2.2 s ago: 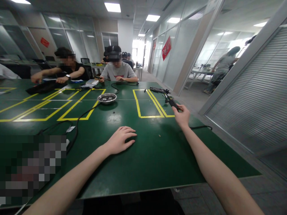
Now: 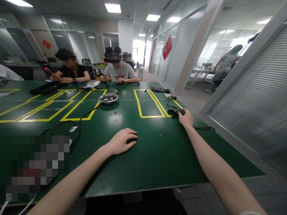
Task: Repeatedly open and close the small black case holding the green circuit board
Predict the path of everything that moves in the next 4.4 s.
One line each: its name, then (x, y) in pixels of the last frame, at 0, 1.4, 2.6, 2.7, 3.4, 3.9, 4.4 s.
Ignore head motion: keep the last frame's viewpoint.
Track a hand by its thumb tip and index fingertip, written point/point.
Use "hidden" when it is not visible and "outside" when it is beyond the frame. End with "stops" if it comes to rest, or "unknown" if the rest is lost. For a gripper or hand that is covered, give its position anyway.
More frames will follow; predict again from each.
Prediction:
black plastic case lid: hidden (136, 137) (134, 128) stops
left hand: (135, 142)/(139, 140) (137, 149)/(136, 135) (131, 139)/(133, 137) (130, 137)/(131, 138) (130, 140)/(129, 141) (128, 140)/(128, 141) (127, 139)/(126, 143)

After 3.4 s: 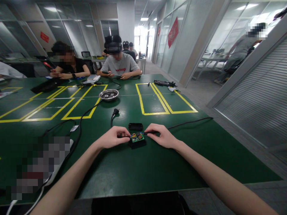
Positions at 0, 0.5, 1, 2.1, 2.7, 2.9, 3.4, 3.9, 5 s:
left hand: (131, 139)/(130, 139) (129, 138)/(130, 139) (128, 137)/(127, 141) (127, 128)/(128, 129) (129, 128)/(128, 127) (129, 128)/(127, 127) (129, 128)/(127, 128) (128, 128)/(127, 128) (127, 128)/(128, 129)
right hand: (147, 134)/(144, 135) (146, 136)/(143, 136) (145, 137)/(144, 138) (144, 132)/(143, 130) (142, 126)/(141, 126) (142, 126)/(142, 126) (142, 127)/(142, 126) (142, 127)/(142, 127) (143, 127)/(144, 129)

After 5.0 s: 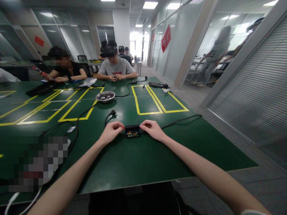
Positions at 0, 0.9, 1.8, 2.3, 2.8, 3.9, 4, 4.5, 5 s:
black plastic case lid: (132, 128) (136, 133) (137, 136) (137, 135) (138, 131) (137, 133) (137, 133) (174, 97) (178, 108)
black plastic case base: (133, 136) (136, 137) (137, 139) (137, 138) (137, 134) (137, 136) (137, 136) (173, 99) (178, 109)
left hand: (123, 128)/(124, 129) (135, 138)/(128, 135) (140, 140)/(131, 137) (140, 137)/(130, 138) (134, 136)/(136, 125) (136, 137)/(137, 130) (135, 137)/(138, 129) (134, 138)/(138, 131) (134, 139)/(138, 135)
right hand: (139, 126)/(140, 129) (138, 139)/(138, 133) (136, 141)/(136, 137) (134, 142)/(134, 135) (138, 129)/(135, 130) (137, 138)/(134, 133) (137, 137)/(134, 132) (173, 99)/(173, 97) (176, 109)/(179, 105)

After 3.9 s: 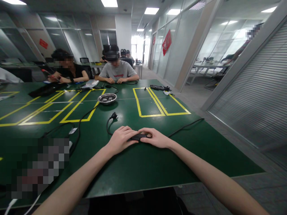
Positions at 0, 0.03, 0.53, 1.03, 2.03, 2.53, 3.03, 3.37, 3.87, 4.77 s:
black plastic case lid: (139, 136) (139, 136) (176, 100) (180, 110) (186, 110) (183, 110) (182, 110) hidden hidden hidden
black plastic case base: (139, 139) (139, 139) (175, 102) (180, 112) (180, 114) hidden hidden hidden hidden (141, 146)
green circuit board with power cord: (135, 137) (135, 137) (135, 137) (135, 137) (135, 137) (179, 112) (179, 112) (181, 111) (164, 124) (141, 141)
left hand: (137, 140)/(139, 132) (137, 140)/(139, 131) (136, 141)/(140, 134) (136, 142)/(139, 137) (136, 143)/(139, 139) (136, 143)/(139, 140) (136, 143)/(139, 141) (136, 143)/(139, 141) (136, 143)/(139, 141) (141, 151)/(141, 136)
right hand: (139, 141)/(136, 135) (139, 140)/(136, 135) (175, 102)/(175, 100) (178, 112)/(180, 108) (183, 112)/(187, 109) (177, 112)/(181, 112) (176, 114)/(179, 113) (178, 112)/(180, 110) unknown

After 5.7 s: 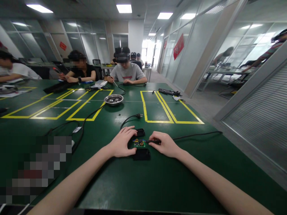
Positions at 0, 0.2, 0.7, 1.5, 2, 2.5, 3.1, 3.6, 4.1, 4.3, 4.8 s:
black plastic case lid: (139, 132) (139, 132) (139, 132) (139, 132) (139, 132) (139, 132) (139, 131) (140, 136) (140, 136) (140, 136) (140, 144)
black plastic case base: (142, 155) (142, 155) (141, 149) (139, 148) stops
left hand: (134, 150)/(138, 139) (135, 149)/(138, 138) (135, 146)/(142, 136) (127, 145)/(125, 147) (128, 144)/(126, 145) (130, 137)/(124, 144) (131, 137)/(133, 133) (132, 138)/(132, 133) (132, 138)/(132, 133) (131, 138)/(133, 134) (133, 146)/(129, 146)
right hand: (150, 143)/(150, 143) (150, 142)/(150, 142) (149, 141)/(150, 141) (147, 146)/(145, 145) (148, 140)/(149, 144) (145, 139)/(151, 145) (145, 137)/(142, 132) (146, 138)/(143, 132) (145, 137)/(142, 133) (145, 136)/(142, 134) (144, 147)/(142, 145)

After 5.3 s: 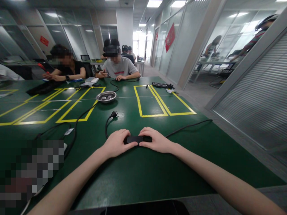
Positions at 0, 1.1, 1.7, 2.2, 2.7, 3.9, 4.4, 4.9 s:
black plastic case lid: (137, 139) (141, 141) (145, 130) (178, 106) (184, 109) (185, 109) hidden hidden
black plastic case base: (137, 143) (141, 144) (145, 133) (177, 109) (183, 112) (181, 113) (181, 113) (155, 123)
green circuit board with power cord: hidden hidden hidden hidden hidden (185, 111) (188, 110) (161, 120)
left hand: (137, 144)/(130, 141) (140, 146)/(136, 142) (135, 139)/(139, 130) (136, 147)/(140, 145) (136, 147)/(140, 145) (138, 147)/(140, 145) (137, 147)/(139, 145) (136, 147)/(141, 141)
right hand: (139, 146)/(138, 140) (140, 145)/(137, 140) (145, 134)/(140, 125) (173, 108)/(176, 105) (180, 111)/(184, 108) (179, 112)/(183, 112) (184, 111)/(187, 108) (158, 124)/(157, 117)

